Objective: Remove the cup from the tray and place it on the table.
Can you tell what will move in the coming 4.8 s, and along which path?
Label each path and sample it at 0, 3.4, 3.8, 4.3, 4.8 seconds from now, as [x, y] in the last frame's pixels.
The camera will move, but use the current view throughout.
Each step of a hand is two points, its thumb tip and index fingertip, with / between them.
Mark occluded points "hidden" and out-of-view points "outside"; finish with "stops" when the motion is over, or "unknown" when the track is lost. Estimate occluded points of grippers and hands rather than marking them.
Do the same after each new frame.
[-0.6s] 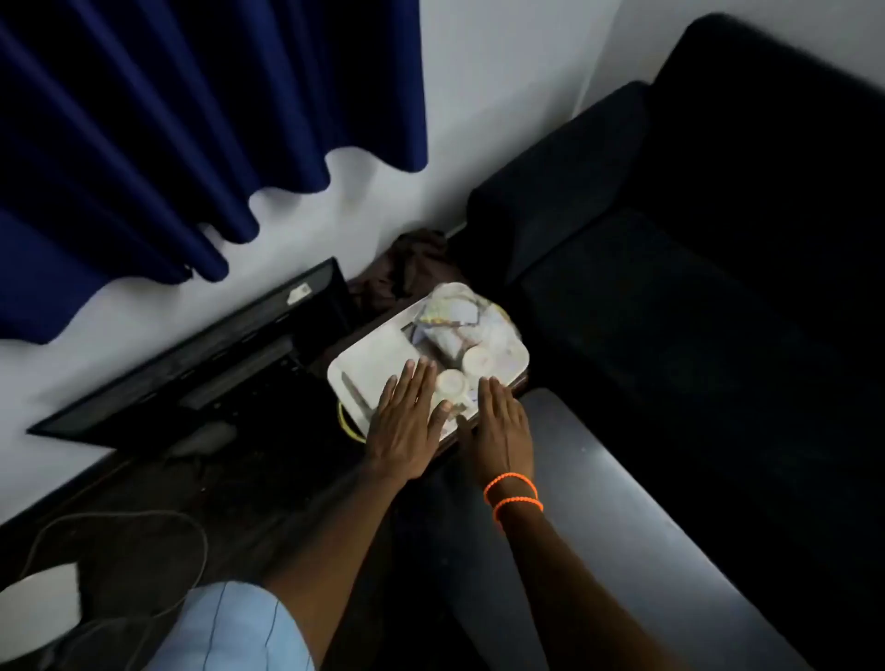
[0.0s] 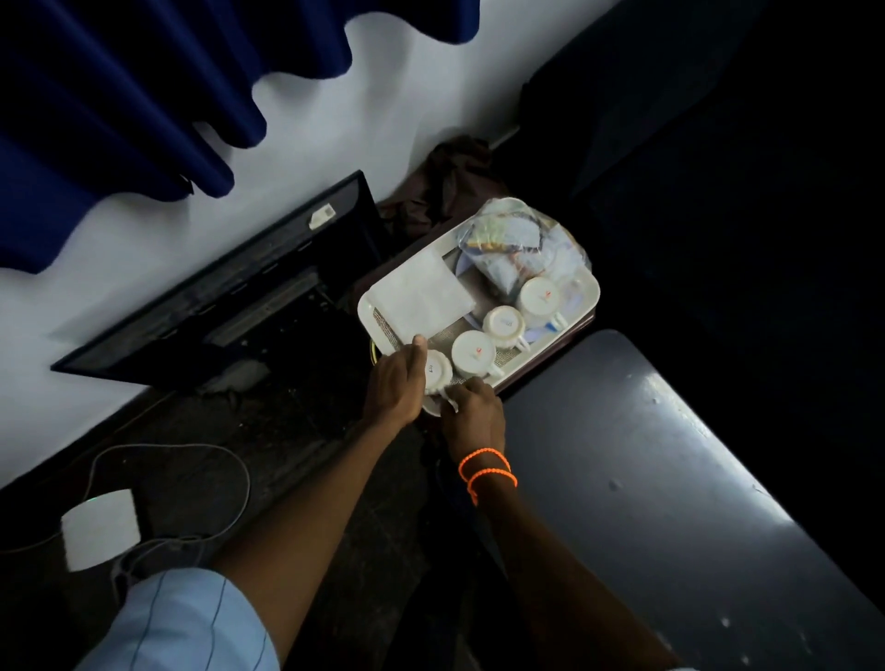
small white scalloped cup: [434, 371] [570, 637] stops
plain white mug: [474, 353] [474, 353] [476, 355] [497, 377] [647, 504]
left hand: [419, 336]/[426, 354] [625, 452]/[622, 487] [456, 323]/[446, 338] [484, 361]/[470, 360] [639, 545]/[638, 486]
right hand: [444, 405]/[447, 395] [550, 544]/[552, 558] [495, 379]/[500, 363] [543, 361]/[512, 382] [716, 505]/[651, 492]

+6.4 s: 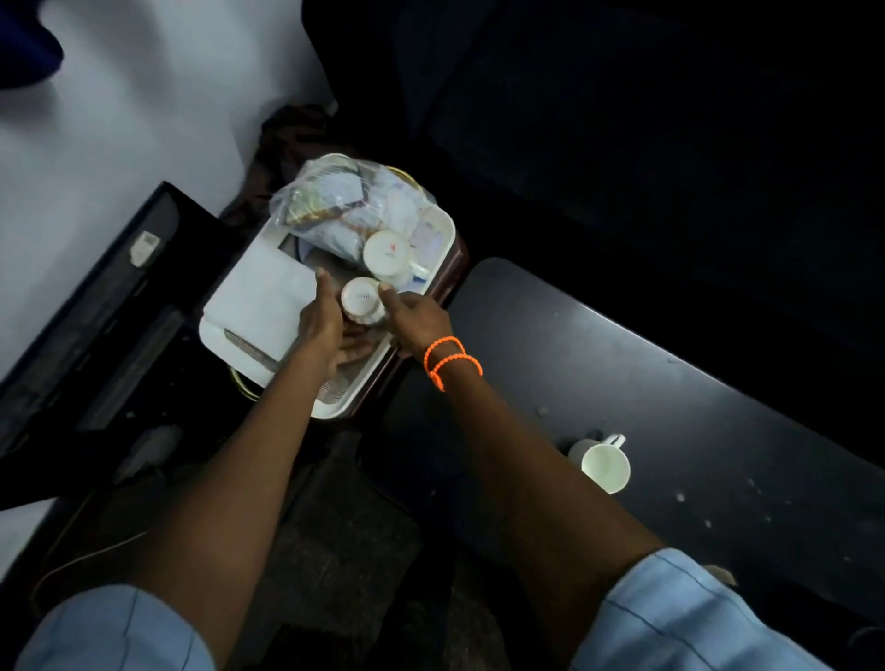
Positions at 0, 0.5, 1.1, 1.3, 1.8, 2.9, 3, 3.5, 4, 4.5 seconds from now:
small white rounded cup: [364, 300] [441, 321] [711, 485] [702, 517] [704, 527] stops
plain white mug: [389, 257] [389, 257] [389, 257] [389, 257] [389, 257] [386, 258] [385, 258] [428, 271] [626, 328] [732, 582]
left hand: [321, 270]/[362, 301] [437, 322]/[413, 304] [712, 511]/[732, 468] [709, 534]/[724, 503] [710, 557]/[716, 507] [344, 243]/[381, 269] [340, 241]/[380, 268] [409, 261]/[421, 252] [633, 289]/[638, 303] [770, 557]/[754, 558]
right hand: [380, 279]/[378, 315] [493, 284]/[452, 316] [796, 473]/[712, 481] [777, 510]/[701, 508] [776, 510]/[711, 513] [414, 236]/[403, 285] [416, 236]/[407, 290] [475, 254]/[453, 305] [628, 364]/[643, 381] [702, 616]/[720, 620]

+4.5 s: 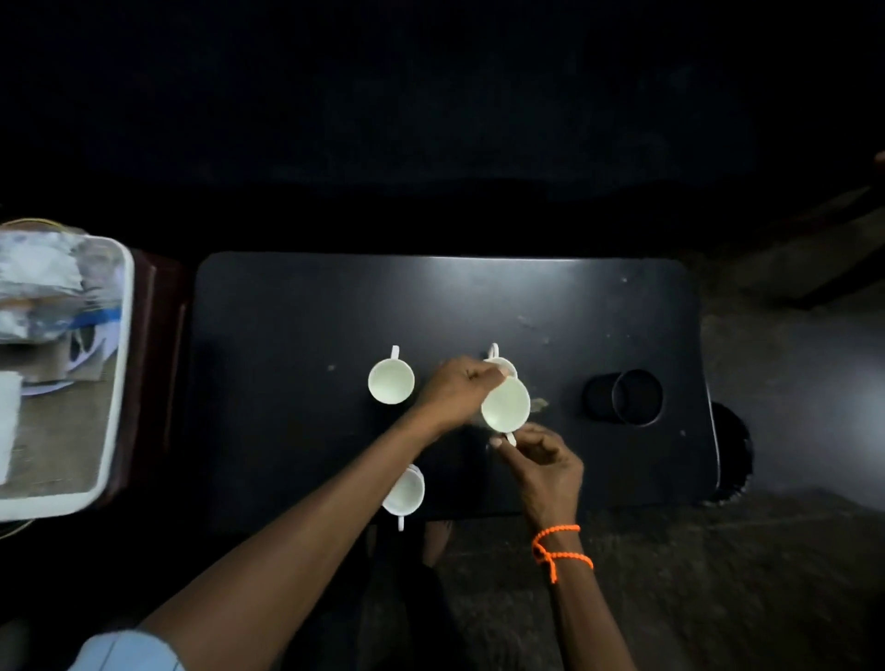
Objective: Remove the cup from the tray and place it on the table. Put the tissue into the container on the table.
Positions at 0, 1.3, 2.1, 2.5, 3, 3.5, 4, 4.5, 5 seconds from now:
small white scalloped cup: [404, 490] [409, 484] [419, 476] [414, 483] stops
plain white mug: [391, 380] [391, 380] [391, 380] [400, 375] [416, 379] [416, 382] stops
plain white mug: [505, 405] [494, 473] [503, 477] stops
left hand: [506, 370]/[508, 378] [417, 519]/[405, 466] [447, 480]/[405, 438] [422, 397]/[391, 347] [433, 399]/[408, 360] [442, 405]/[408, 360] [278, 375]/[239, 359] [1, 459]/outside outside
right hand: [495, 446]/[508, 440] [474, 491]/[506, 459] [476, 468]/[522, 449] [470, 380]/[508, 351] [479, 373]/[506, 358] [470, 412]/[513, 360] [325, 369]/[340, 300] [51, 431]/[39, 378] outside

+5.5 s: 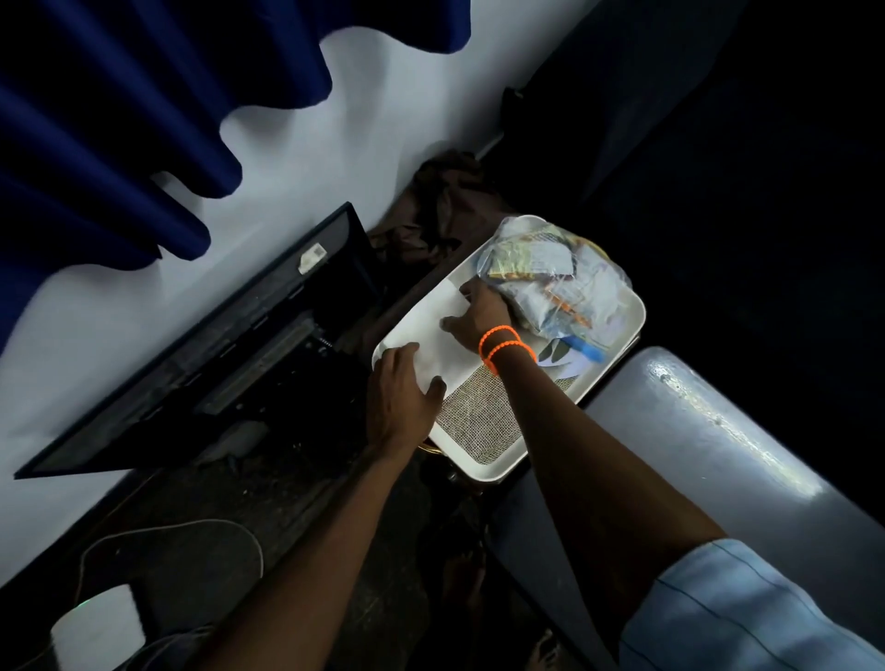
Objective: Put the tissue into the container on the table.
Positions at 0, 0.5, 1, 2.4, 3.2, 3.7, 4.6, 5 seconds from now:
stack of white tissues: [431, 336] [443, 341] [479, 334] outside outside outside outside outside
left hand: [440, 383]/[415, 350] [435, 374]/[398, 339] [480, 356]/[458, 308] outside outside outside outside outside
right hand: [442, 324]/[463, 295] [457, 339]/[476, 323] [512, 353]/[514, 329] outside outside outside outside outside

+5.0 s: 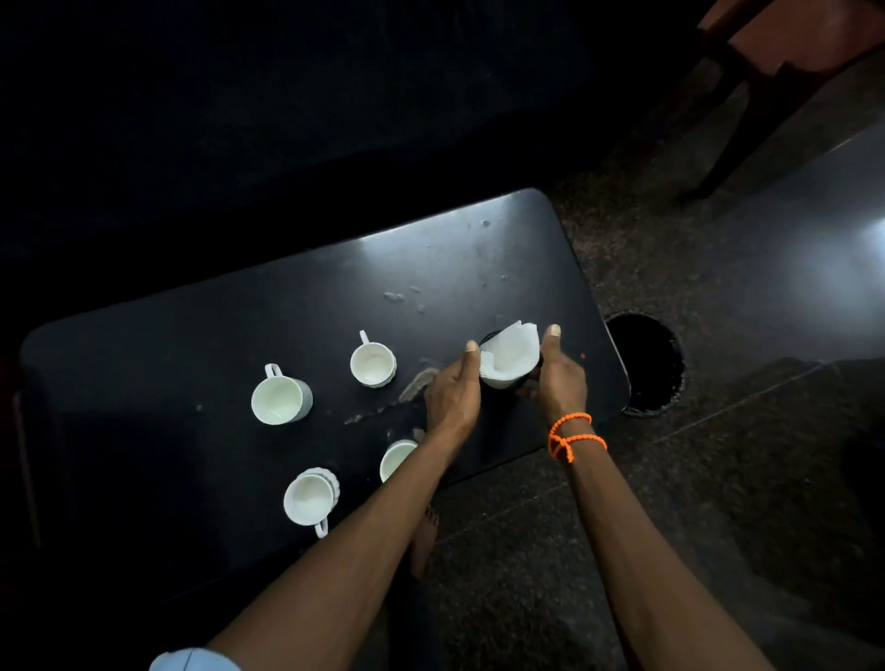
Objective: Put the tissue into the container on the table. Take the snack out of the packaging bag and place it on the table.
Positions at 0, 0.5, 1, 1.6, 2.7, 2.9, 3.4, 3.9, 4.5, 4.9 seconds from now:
stack of white tissues: [509, 354] [501, 383] [496, 392] [465, 393] stops
black cylindrical container: [503, 378] [496, 404] [493, 413] [458, 395] stops
left hand: [470, 339]/[487, 361] [463, 369]/[481, 382] [455, 373]/[468, 382] [178, 341]/[210, 387] outside outside outside outside outside outside
right hand: [552, 322]/[517, 346] [545, 353]/[512, 381] [549, 357]/[524, 382] [217, 325]/[255, 306] outside outside outside outside outside outside/[3, 241]

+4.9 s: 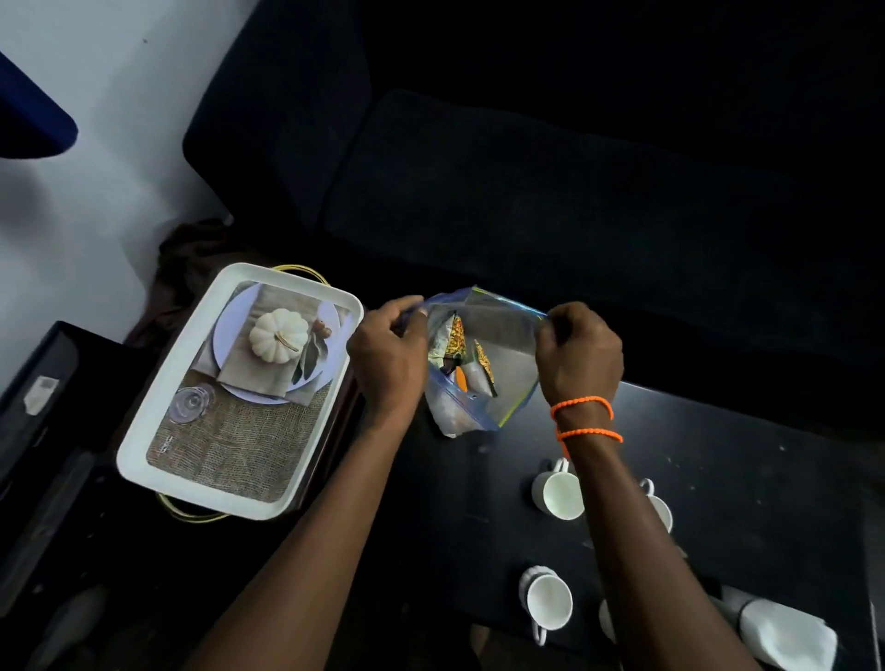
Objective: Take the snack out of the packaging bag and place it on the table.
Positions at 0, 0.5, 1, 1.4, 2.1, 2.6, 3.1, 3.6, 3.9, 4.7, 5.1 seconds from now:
clear zip bag with blue seal: [477, 360] [487, 366] [483, 357] [463, 361] [475, 355] [461, 360] [481, 365] [478, 360] [472, 356] [475, 334] [532, 337]
white and green snack packet: hidden hidden [555, 338] [546, 400] [552, 417] stops
white and orange snack packet: [456, 385] [454, 397] [451, 409] [453, 414] [473, 377] [490, 346] [605, 436] [617, 445] stops
yellow patterned snack packet: [449, 340] [448, 344] [445, 345] [445, 349] [448, 349] [446, 349] [460, 355] [456, 341] [456, 338] [536, 411] [530, 441]
left hand: [416, 310]/[419, 299] [438, 333]/[439, 321] [432, 326]/[426, 308] [428, 331]/[431, 319] [430, 340]/[432, 324] [417, 334]/[418, 320] [428, 344]/[431, 328] [433, 341]/[434, 327] [429, 346]/[429, 332] [415, 331]/[419, 309] [468, 339]/[480, 326]
right hand: [552, 323]/[554, 315] [461, 352]/[470, 338] [566, 361]/[589, 331] [548, 413]/[562, 409] [446, 380]/[457, 378] [519, 355]/[516, 342] [623, 446]/[627, 449] [452, 360]/[457, 364] [437, 349]/[456, 346] [560, 437]/[560, 410] [559, 409]/[579, 328]

